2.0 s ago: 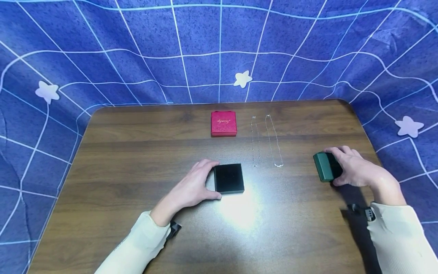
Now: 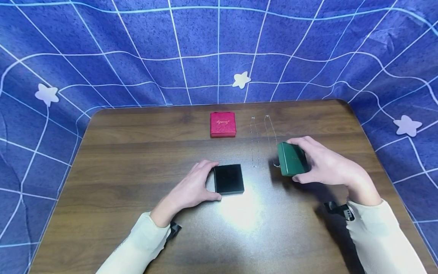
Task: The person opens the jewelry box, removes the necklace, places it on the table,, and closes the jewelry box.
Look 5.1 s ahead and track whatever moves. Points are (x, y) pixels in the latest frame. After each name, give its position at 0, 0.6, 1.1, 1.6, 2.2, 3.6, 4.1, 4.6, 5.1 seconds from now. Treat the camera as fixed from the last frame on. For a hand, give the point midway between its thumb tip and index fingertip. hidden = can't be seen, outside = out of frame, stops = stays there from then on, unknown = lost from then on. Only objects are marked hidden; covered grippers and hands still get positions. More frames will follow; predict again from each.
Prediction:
green jewelry box lid: (293, 158) (268, 163) (247, 170) (236, 173) (228, 176) stops
jewelry box base with black lining: (229, 179) (228, 179) (227, 179) (220, 180) hidden hidden hidden hidden hidden
right hand: (285, 160) (262, 164) (243, 170) (233, 175) (225, 176) (223, 178) stops

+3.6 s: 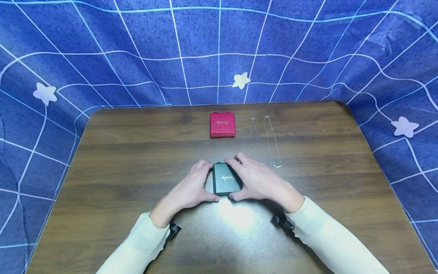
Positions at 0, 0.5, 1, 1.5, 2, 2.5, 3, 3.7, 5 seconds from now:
right hand: (223, 178) (222, 179) (222, 179) (223, 179) (231, 178) stops

